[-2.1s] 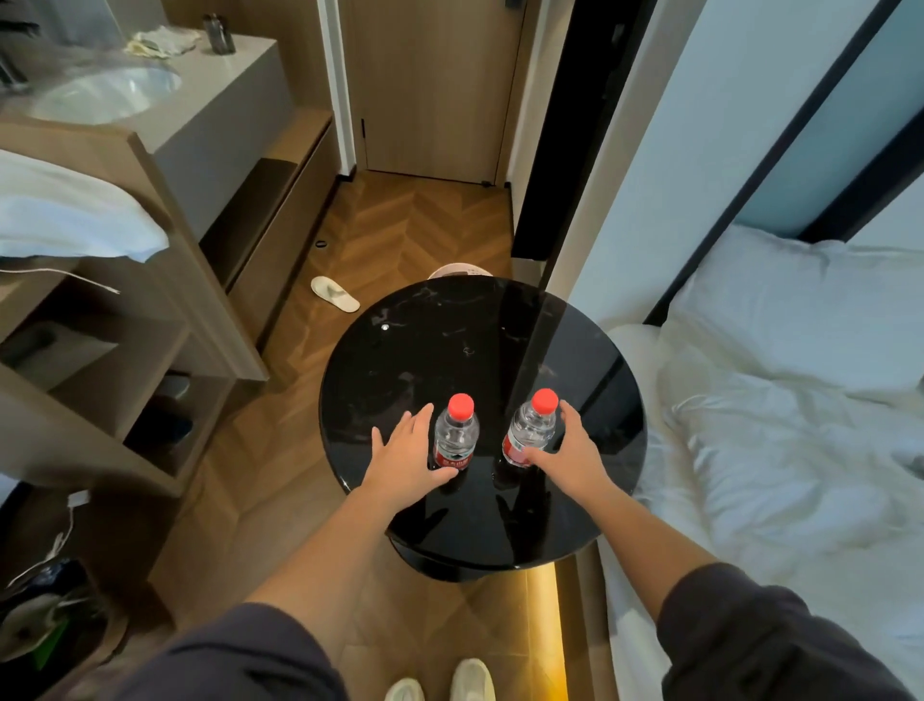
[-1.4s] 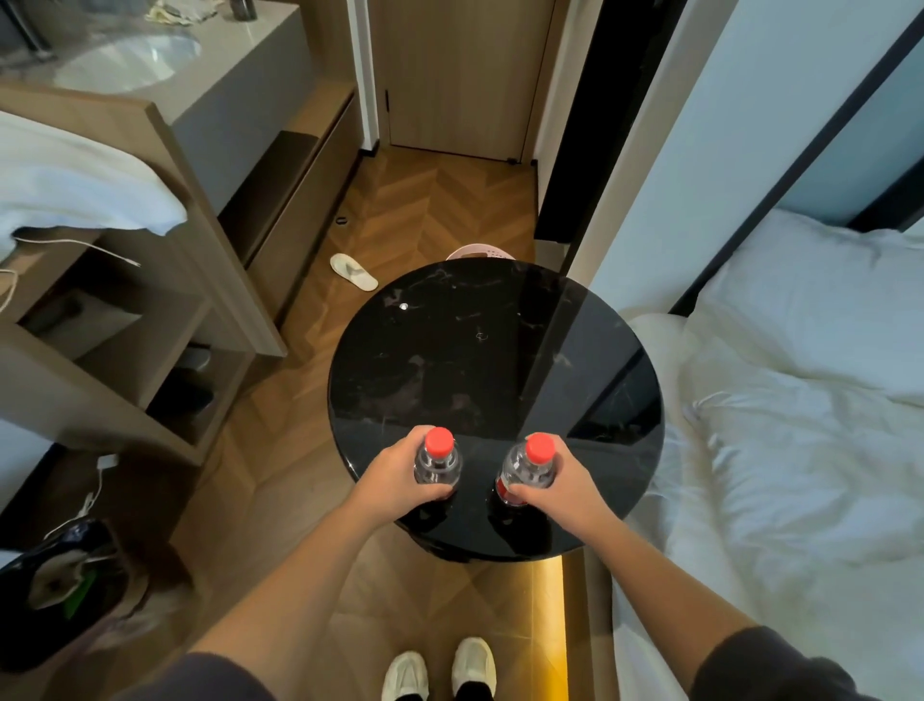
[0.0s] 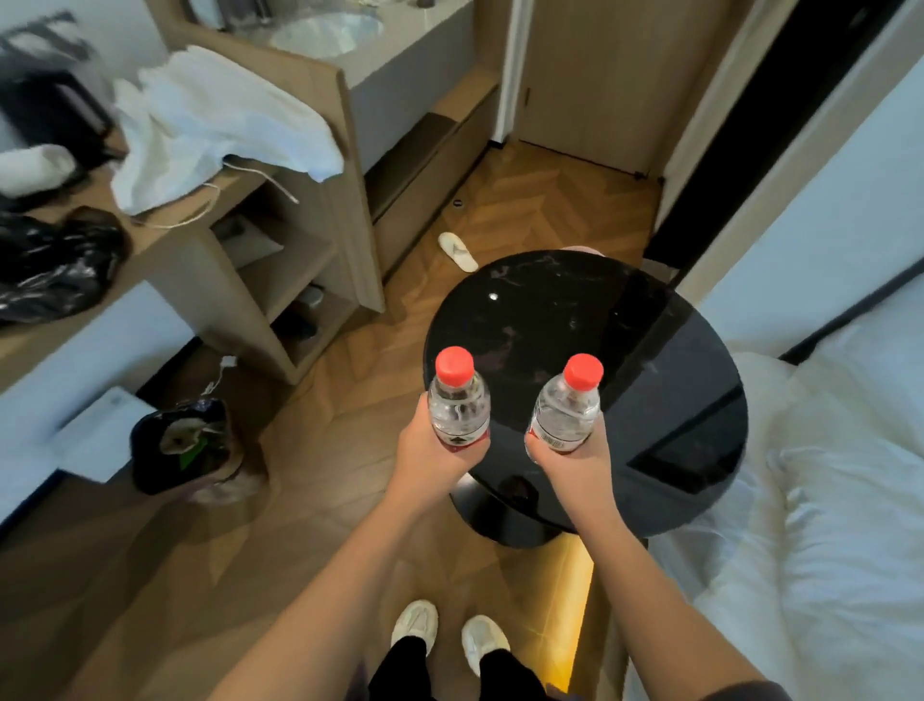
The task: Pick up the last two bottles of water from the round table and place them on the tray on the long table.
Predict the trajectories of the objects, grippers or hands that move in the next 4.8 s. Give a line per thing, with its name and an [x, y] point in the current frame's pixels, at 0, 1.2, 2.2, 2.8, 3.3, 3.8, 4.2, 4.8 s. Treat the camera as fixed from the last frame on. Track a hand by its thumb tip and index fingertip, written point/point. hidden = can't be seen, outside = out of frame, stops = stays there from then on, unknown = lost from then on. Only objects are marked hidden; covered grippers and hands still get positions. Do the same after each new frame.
small red-capped water bottle: [566, 408] outside hidden hidden hidden hidden hidden hidden
right hand: [524, 439]/[557, 401] outside unknown

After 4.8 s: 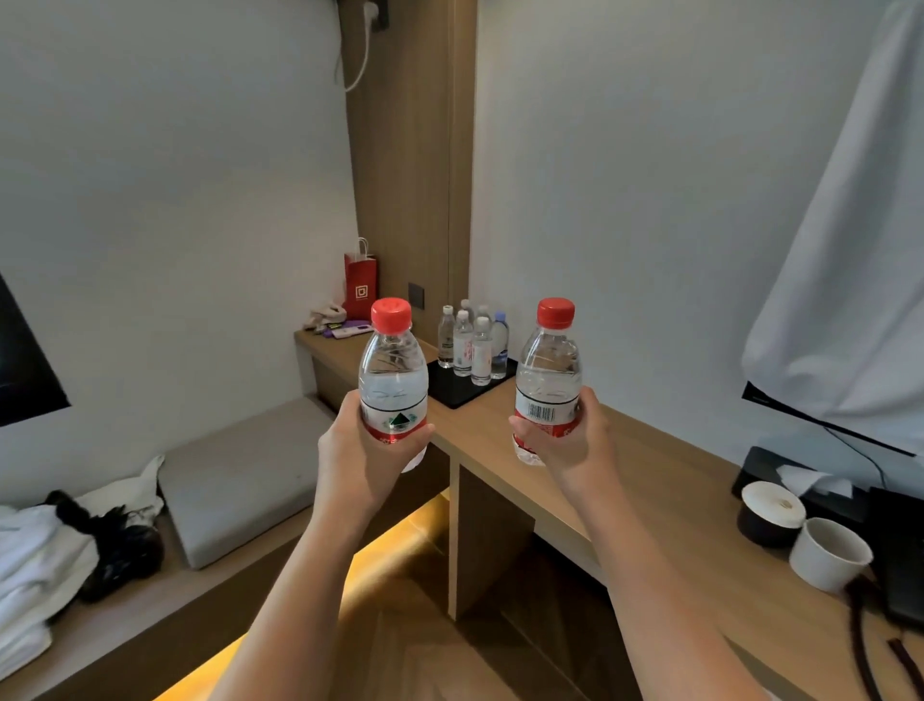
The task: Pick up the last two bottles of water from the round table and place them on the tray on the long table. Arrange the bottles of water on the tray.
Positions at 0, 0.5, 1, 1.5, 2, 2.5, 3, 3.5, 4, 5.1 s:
small red-capped water bottle: [393, 383] [409, 353] [404, 328] [405, 320] [418, 336] [424, 353] stops
small red-capped water bottle: [547, 382] [504, 351] [474, 325] [453, 328] [454, 342] [453, 362] [447, 363] stops
left hand: [428, 425]/[386, 386] [432, 380]/[407, 356] [422, 348]/[401, 328] [416, 337]/[405, 318] [423, 351]/[417, 337] [426, 364]/[426, 352] [425, 371]/[432, 356] [421, 349]/[431, 336] [449, 292]/[453, 286] [472, 296]/[477, 298]
right hand: [509, 416]/[552, 380] [477, 379]/[505, 349] [455, 347]/[478, 322] [435, 342]/[455, 326] [436, 355]/[454, 342] [437, 371]/[455, 362] [432, 371]/[451, 361] [436, 355]/[463, 351] [458, 291]/[471, 291] [485, 304]/[490, 306]

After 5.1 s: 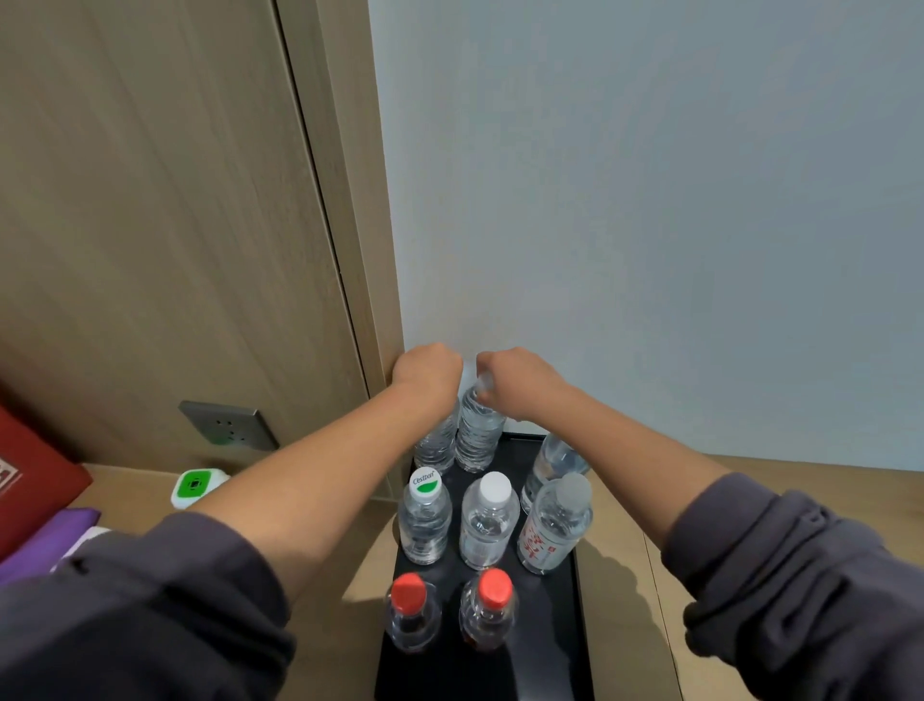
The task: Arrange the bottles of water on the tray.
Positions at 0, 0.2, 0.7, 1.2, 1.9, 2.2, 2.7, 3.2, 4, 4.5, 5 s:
water bottle with green-and-white cap: [424, 517] [424, 517] [424, 517] [424, 517] [424, 517] [424, 517] [424, 517] [424, 517] [423, 522] [429, 507] [431, 460]
white-capped water bottle with red-lettered label: [488, 520] [488, 520] [488, 520] [488, 520] [488, 520] [488, 520] [488, 520] [488, 520] [487, 522] [490, 511] [475, 465]
ribbed water bottle with translucent cap: [437, 432] [438, 423] [440, 428] [443, 430] [444, 429] [446, 429] [447, 429] [447, 430] [433, 400] stops
blue-capped water bottle: [554, 461] [554, 461] [554, 461] [553, 464] [527, 425] [529, 425] [529, 422] stops
left hand: [430, 378]/[435, 369] [430, 366]/[438, 357] [425, 376]/[436, 365] [428, 374]/[439, 367] [428, 377]/[440, 371] [429, 379]/[440, 371] [428, 378]/[439, 371] [426, 378]/[437, 360] [444, 491]/[422, 464] [433, 464]/[440, 447] [424, 405]/[439, 405]
right hand: [482, 389]/[484, 377] [477, 381]/[481, 368] [479, 380]/[483, 365] [557, 444]/[575, 433] [526, 397]/[542, 390] [522, 394]/[551, 395] [535, 380]/[539, 377] [528, 382]/[532, 377] [491, 497]/[476, 452] [491, 474]/[502, 458] [478, 421]/[494, 421]

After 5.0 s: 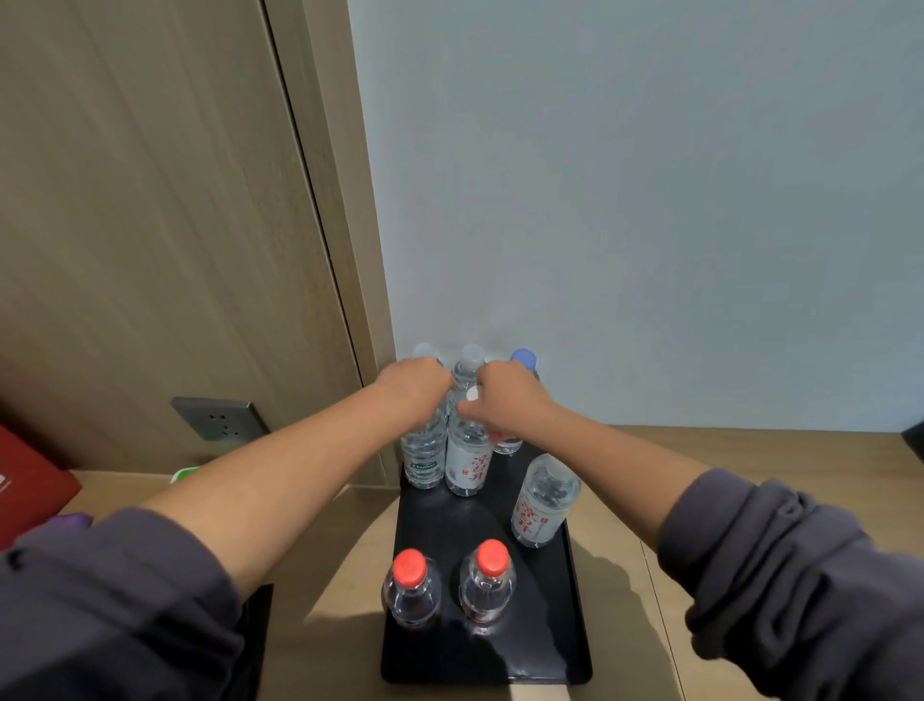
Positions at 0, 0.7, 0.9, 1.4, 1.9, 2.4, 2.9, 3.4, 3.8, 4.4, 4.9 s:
small red-capped water bottle: [411, 590] [411, 590] [411, 590] [411, 590] [411, 590] [411, 590] [411, 590] [411, 590] [411, 590] [414, 591] [420, 534]
small red-capped water bottle: [487, 582] [487, 582] [487, 582] [487, 582] [487, 582] [487, 582] [487, 582] [487, 582] [487, 582] [484, 585] [481, 538]
white-capped water bottle with red-lettered label: [544, 500] [544, 500] [544, 500] [544, 500] [534, 482] [515, 446] stops
left hand: [415, 390]/[430, 389] [409, 399]/[419, 394] [408, 400]/[419, 400] [408, 402]/[419, 401] [407, 404]/[418, 405] [405, 406]/[418, 409] [405, 413]/[424, 396] [420, 416]/[427, 381] [441, 523]/[441, 488] [414, 579]/[419, 550] [420, 517]/[415, 501]
right hand: [468, 403]/[484, 402] [464, 401]/[473, 405] [462, 403]/[472, 407] [501, 442]/[516, 412] [549, 452]/[546, 438] [535, 410]/[511, 400] [536, 409]/[515, 401] [523, 426]/[519, 383] [509, 524]/[493, 463] [480, 572]/[485, 542] [482, 520]/[481, 496]

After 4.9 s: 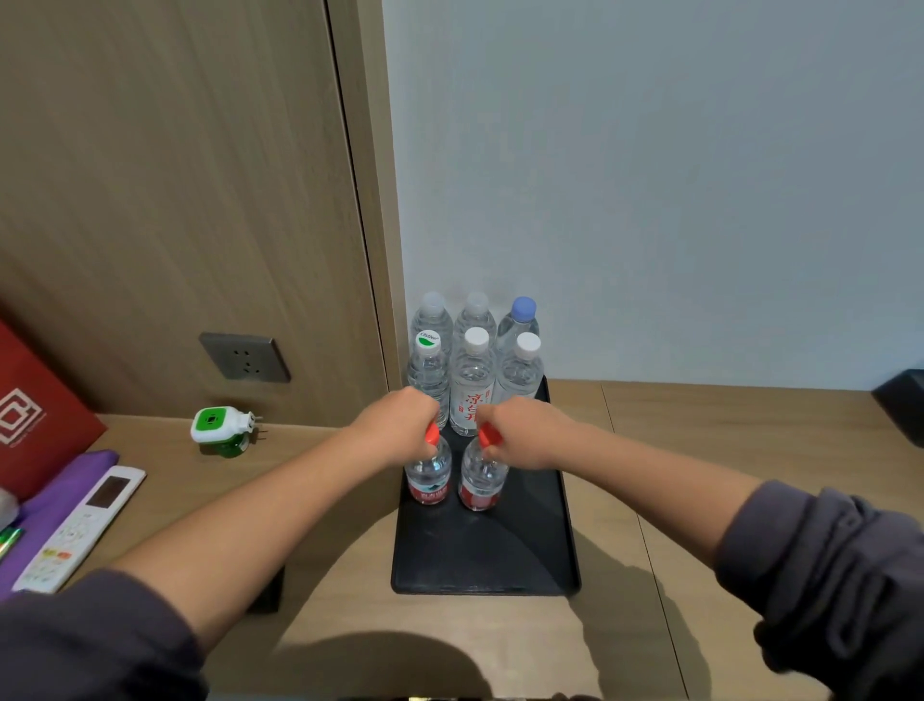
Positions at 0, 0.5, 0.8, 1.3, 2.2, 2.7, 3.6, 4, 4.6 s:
small red-capped water bottle: [427, 465] [425, 439] stops
small red-capped water bottle: [482, 470] [470, 435] stops
left hand: [429, 443]/[424, 430] [426, 414]/[415, 398] [431, 409]/[422, 395] [435, 418]/[424, 397] [438, 462]/[424, 428] [441, 461]/[411, 439] [487, 458]/[406, 457] stops
right hand: [484, 447]/[484, 428] [466, 403]/[490, 401] [465, 398]/[488, 403] [457, 405]/[480, 394] [464, 464]/[474, 438] [474, 476]/[487, 446] [502, 438]/[507, 393] [498, 435]/[504, 396] [496, 433]/[505, 395]

